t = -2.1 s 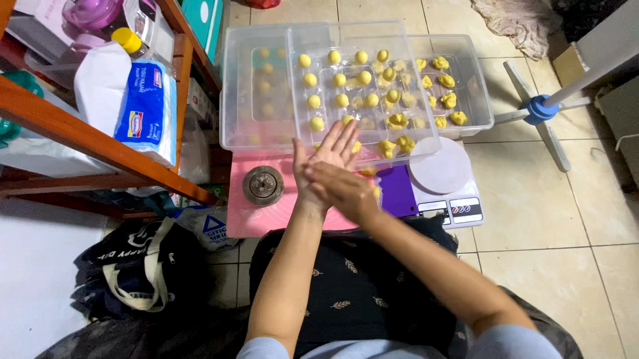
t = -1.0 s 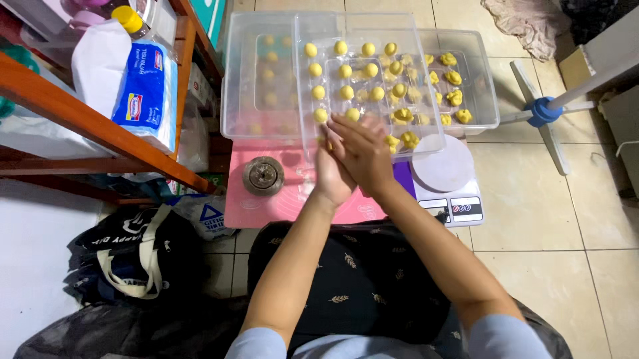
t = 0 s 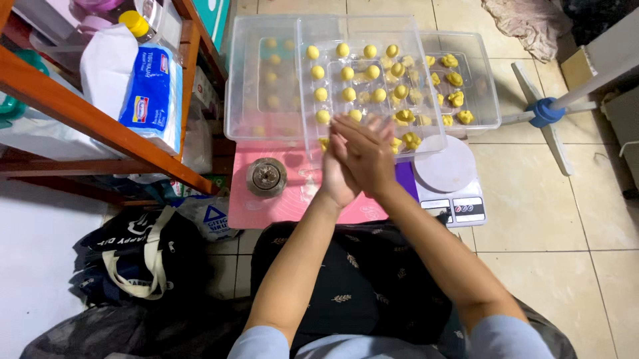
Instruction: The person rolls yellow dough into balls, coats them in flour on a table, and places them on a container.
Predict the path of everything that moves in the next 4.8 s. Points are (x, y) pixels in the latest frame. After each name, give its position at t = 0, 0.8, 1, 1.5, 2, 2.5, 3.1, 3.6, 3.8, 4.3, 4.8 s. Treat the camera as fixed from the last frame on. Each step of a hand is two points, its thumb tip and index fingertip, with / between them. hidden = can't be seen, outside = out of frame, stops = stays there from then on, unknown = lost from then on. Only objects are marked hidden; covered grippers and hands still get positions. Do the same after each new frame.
left hand: (299, 127)/(346, 110) (307, 127)/(351, 113) (313, 121)/(355, 115) (308, 127)/(357, 113) (323, 133)/(356, 115) (305, 127)/(351, 112) (303, 124)/(348, 102) (324, 124)/(376, 115) (303, 126)/(350, 109) (303, 127)/(348, 104) (308, 127)/(351, 111)
right hand: (332, 139)/(333, 126) (321, 170)/(322, 155) (335, 149)/(332, 136) (328, 168)/(332, 152) (325, 157)/(328, 139) (333, 167)/(339, 146) (321, 176)/(327, 156) (320, 171)/(327, 147) (326, 169)/(333, 148) (315, 153)/(320, 127) (327, 174)/(335, 149)

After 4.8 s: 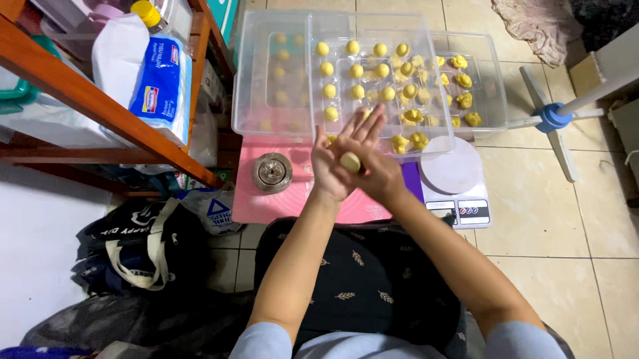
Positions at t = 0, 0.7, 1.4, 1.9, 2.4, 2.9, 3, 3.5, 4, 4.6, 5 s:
yellow dough ball: (350, 162) (357, 152) (360, 148) (347, 171) (365, 152) (351, 171) (359, 165) (361, 158) (356, 167) (347, 173) (351, 167)
left hand: (318, 123)/(362, 108) (318, 123)/(362, 103) (315, 123)/(360, 104) (324, 118)/(372, 98) (321, 127)/(364, 107) (324, 125)/(375, 108) (319, 125)/(369, 109) (352, 124)/(401, 120) (322, 123)/(368, 105) (327, 121)/(377, 107) (315, 125)/(359, 105)
right hand: (335, 171)/(344, 146) (337, 148)/(343, 125) (336, 141)/(345, 118) (324, 176)/(334, 153) (345, 147)/(354, 125) (329, 176)/(338, 153) (343, 173)/(351, 150) (337, 167)/(344, 154) (340, 175)/(348, 155) (326, 176)/(334, 159) (337, 175)/(345, 152)

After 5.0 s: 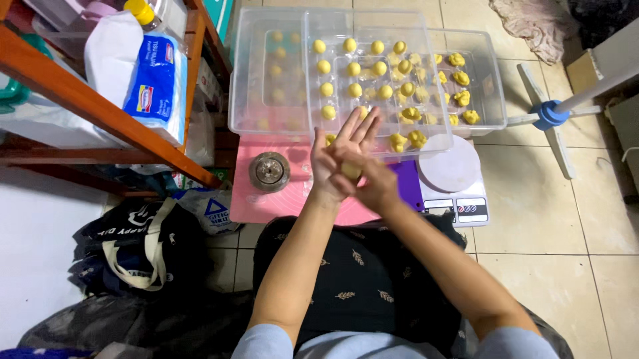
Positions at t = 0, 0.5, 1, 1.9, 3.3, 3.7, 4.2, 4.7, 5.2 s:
yellow dough ball: (350, 170) (363, 153) (351, 168) (345, 172) (352, 154) (375, 131) (375, 132) (373, 135) (371, 127)
left hand: (314, 127)/(358, 107) (346, 125)/(398, 119) (318, 124)/(363, 106) (330, 121)/(376, 110) (332, 115)/(371, 92) (360, 125)/(372, 125) (368, 125)/(376, 131) (365, 122)/(375, 116) (369, 126)/(372, 115)
right hand: (336, 178)/(344, 154) (331, 170)/(339, 149) (330, 169)/(336, 151) (322, 173)/(328, 156) (346, 168)/(347, 141) (372, 140)/(381, 114) (371, 138)/(379, 122) (394, 133)/(382, 124) (373, 133)/(380, 126)

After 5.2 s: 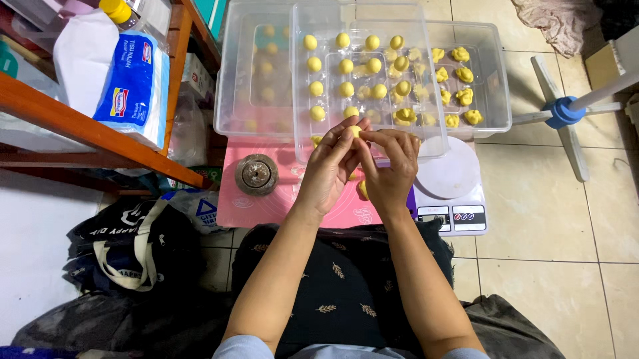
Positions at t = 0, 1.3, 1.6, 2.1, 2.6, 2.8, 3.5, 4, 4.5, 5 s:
yellow dough ball: (353, 133) (347, 130) (358, 127) (347, 127) (280, 177) (292, 197) (289, 187) (286, 177) (373, 114) (375, 116)
left hand: (351, 131)/(356, 118) (321, 123)/(341, 102) (317, 122)/(341, 107) (321, 132)/(327, 98) (202, 118)/(237, 79) (204, 114)/(243, 81) (221, 107)/(270, 86) (208, 108)/(247, 82) (236, 98)/(277, 83) (251, 98)/(291, 87)
right hand: (355, 139)/(361, 132) (359, 136)/(356, 126) (361, 136)/(359, 123) (359, 135)/(366, 118) (295, 179)/(295, 171) (299, 196)/(299, 197) (299, 190)/(301, 187) (302, 180)/(295, 170) (382, 114)/(382, 98) (402, 102)/(400, 90)

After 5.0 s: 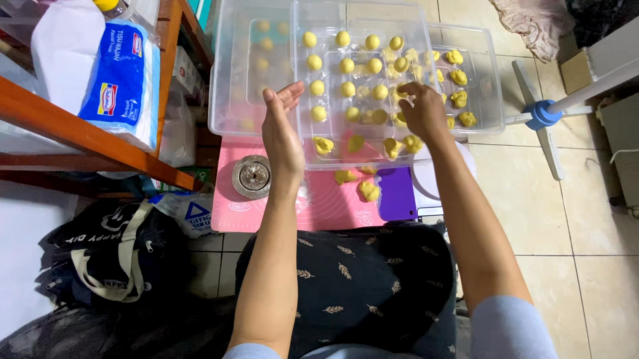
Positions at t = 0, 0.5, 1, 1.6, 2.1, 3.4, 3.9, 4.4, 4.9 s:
yellow dough piece: (401, 118) (416, 91) (329, 148) hidden hidden hidden hidden hidden hidden
left hand: (266, 96)/(302, 85) (284, 95)/(317, 86) (305, 107)/(343, 90) (295, 125)/(344, 113) (305, 124)/(358, 112) (294, 126)/(349, 110) (314, 131)/(369, 117) (292, 127)/(343, 109) (287, 128)/(345, 108)
right hand: (402, 101)/(401, 90) (419, 92)/(415, 78) (361, 144)/(375, 109) (326, 139)/(320, 116) (311, 169)/(313, 160) (308, 173)/(304, 162) (312, 150)/(311, 141) (313, 167)/(307, 156) (310, 162)/(310, 149)

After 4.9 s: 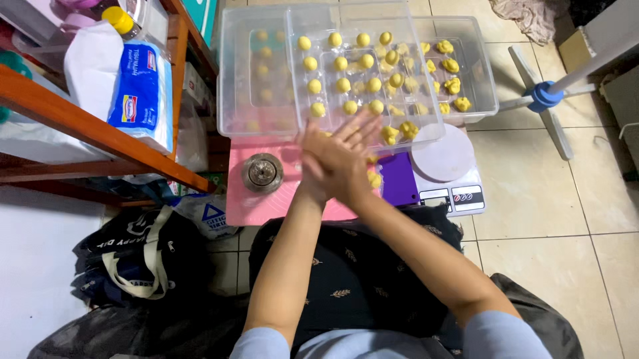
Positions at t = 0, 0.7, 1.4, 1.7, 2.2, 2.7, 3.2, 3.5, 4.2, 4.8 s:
left hand: (288, 125)/(339, 104) (300, 120)/(342, 108) (300, 128)/(349, 102) (297, 123)/(351, 103) (296, 126)/(342, 106) (294, 126)/(340, 102) (323, 125)/(370, 112) (315, 122)/(368, 108) (294, 127)/(340, 104) (322, 125)/(374, 114)
right hand: (312, 156)/(311, 144) (309, 170)/(311, 155) (308, 178)/(305, 160) (316, 173)/(313, 156) (323, 150)/(325, 128) (320, 174)/(326, 149) (315, 174)/(318, 155) (311, 174)/(318, 152) (311, 166)/(318, 134) (312, 174)/(320, 150)

